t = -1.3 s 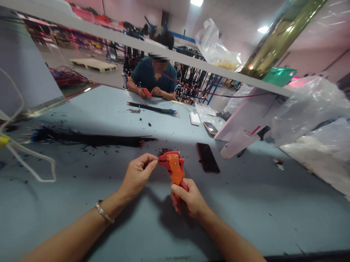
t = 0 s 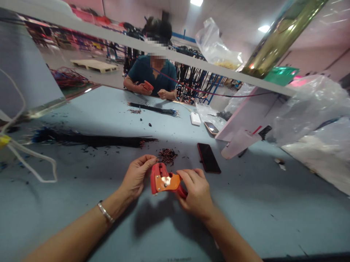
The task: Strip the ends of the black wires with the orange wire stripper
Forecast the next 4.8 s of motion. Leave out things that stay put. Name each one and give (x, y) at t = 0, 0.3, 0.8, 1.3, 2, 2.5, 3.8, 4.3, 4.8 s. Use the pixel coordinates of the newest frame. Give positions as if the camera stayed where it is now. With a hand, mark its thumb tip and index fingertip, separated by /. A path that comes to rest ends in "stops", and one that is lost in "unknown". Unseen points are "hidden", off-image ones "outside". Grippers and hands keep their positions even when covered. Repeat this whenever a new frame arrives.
orange wire stripper: (170, 183) (166, 188) (165, 193) (165, 193) (165, 193) (165, 193) (178, 171) (176, 172) (169, 179)
short black wire: (156, 159) (154, 157) (166, 170) (172, 176) (163, 166) (160, 164) (153, 155) (158, 161) (153, 162)
left hand: (166, 157)/(163, 159) (162, 156)/(160, 158) (170, 170)/(171, 174) (174, 176)/(175, 180) (168, 168)/(168, 173) (166, 164)/(166, 168) (158, 155)/(158, 158) (163, 161)/(162, 166) (167, 162)/(164, 164)
right hand: (184, 186)/(182, 171) (179, 190)/(178, 176) (183, 178)/(182, 177) (183, 178)/(182, 178) (193, 167)/(190, 173) (183, 182)/(179, 175) (190, 187)/(180, 175) (186, 194)/(179, 180) (184, 197)/(176, 169)

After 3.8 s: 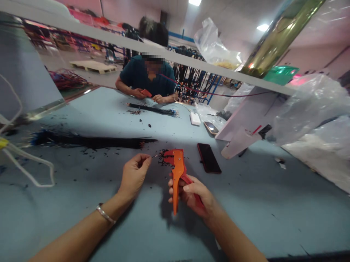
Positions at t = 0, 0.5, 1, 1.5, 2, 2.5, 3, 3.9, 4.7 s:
orange wire stripper: (179, 172) (176, 173) (169, 180) (167, 181) (170, 179) (170, 178) (171, 177) (189, 165) (177, 175)
short black wire: (153, 156) (158, 162) (153, 163) hidden hidden hidden hidden (152, 158) (157, 157)
left hand: (158, 156)/(158, 159) (163, 162)/(162, 167) (167, 163)/(165, 165) (175, 171)/(173, 171) (176, 175)/(173, 175) (178, 176)/(175, 176) (177, 175)/(171, 177) (162, 157)/(159, 160) (165, 157)/(163, 159)
right hand: (191, 189)/(180, 176) (186, 195)/(180, 181) (185, 198)/(177, 170) (186, 193)/(179, 168) (186, 190)/(180, 168) (186, 188)/(180, 175) (185, 187)/(180, 177) (191, 176)/(189, 170) (187, 188)/(177, 179)

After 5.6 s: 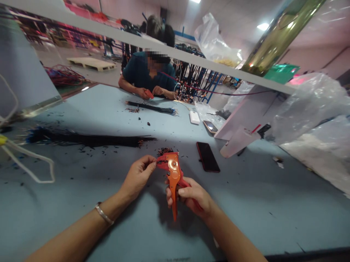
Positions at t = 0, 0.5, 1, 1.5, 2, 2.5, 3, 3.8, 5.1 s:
orange wire stripper: (174, 177) (175, 179) (177, 178) (178, 177) (177, 178) (178, 176) (186, 168) (176, 175) (167, 182)
left hand: (165, 160)/(165, 164) (165, 162)/(165, 164) (163, 161)/(164, 165) (163, 161)/(164, 165) (164, 160)/(166, 165) (164, 161)/(165, 165) (161, 157)/(160, 163) (164, 158)/(161, 163) (178, 176)/(176, 177)
right hand: (185, 191)/(175, 182) (185, 196)/(175, 188) (186, 194)/(179, 187) (183, 193)/(180, 189) (180, 191)/(180, 191) (178, 189)/(181, 191) (190, 178)/(186, 171) (184, 188)/(180, 173) (184, 185)/(181, 169)

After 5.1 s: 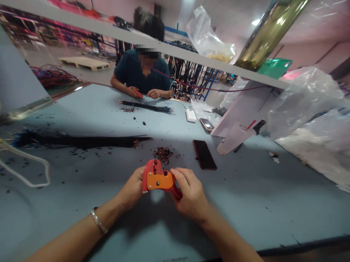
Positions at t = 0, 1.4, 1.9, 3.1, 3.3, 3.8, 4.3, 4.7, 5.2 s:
orange wire stripper: (163, 182) (165, 178) (170, 173) (185, 165) (188, 162) (177, 168) (173, 172) (175, 171) (171, 175)
short black wire: hidden hidden (155, 166) (151, 161) (152, 161) (150, 160) (151, 159) (150, 156) (153, 159)
left hand: (174, 176)/(171, 177) (172, 175)/(166, 178) (167, 165)/(165, 169) (160, 159)/(158, 164) (160, 159)/(158, 164) (159, 158)/(157, 163) (158, 158)/(157, 163) (157, 156)/(157, 159) (158, 158)/(159, 162)
right hand: (180, 185)/(176, 169) (180, 185)/(176, 178) (180, 183)/(177, 172) (196, 168)/(187, 165) (196, 169)/(187, 163) (187, 192)/(177, 173) (185, 187)/(179, 166) (187, 193)/(173, 179) (185, 197)/(172, 184)

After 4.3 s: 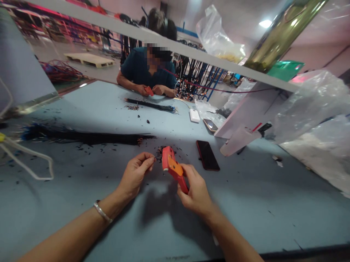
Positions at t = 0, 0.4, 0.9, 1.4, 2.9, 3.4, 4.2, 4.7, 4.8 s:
orange wire stripper: (176, 170) (178, 170) (174, 173) (175, 174) (179, 178) (178, 177) (178, 176) (176, 174) (176, 173)
left hand: (162, 156)/(161, 161) (161, 154)/(161, 157) (162, 156)/(163, 160) (163, 158)/(164, 163) (162, 162)/(164, 167) (161, 161)/(164, 165) stops
right hand: (188, 186)/(183, 165) (190, 192)/(177, 178) (188, 196)/(175, 182) (187, 195)/(176, 185) (189, 199)/(180, 196) (186, 197)/(182, 198) (181, 195)/(183, 199) (179, 192)/(181, 194) (180, 190)/(180, 191)

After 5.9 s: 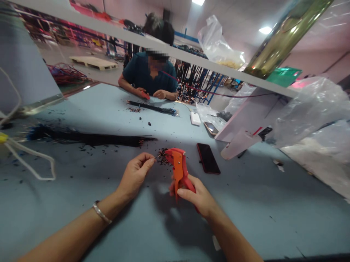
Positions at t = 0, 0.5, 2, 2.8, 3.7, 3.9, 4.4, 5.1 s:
orange wire stripper: (179, 171) (169, 179) (168, 179) (168, 177) (180, 170) (179, 171) (176, 176) (176, 177)
left hand: (161, 157)/(161, 162) (168, 164)/(166, 167) (177, 178)/(177, 175) (176, 172)/(170, 179) (166, 157)/(165, 160) (164, 158)/(163, 161) (164, 160)/(165, 164) (166, 161)/(166, 166)
right hand: (183, 189)/(179, 179) (182, 189)/(180, 172) (184, 188)/(181, 177) (185, 189)/(181, 183) (188, 184)/(180, 179) (188, 186)/(180, 180) (186, 192)/(177, 187) (186, 193)/(178, 189)

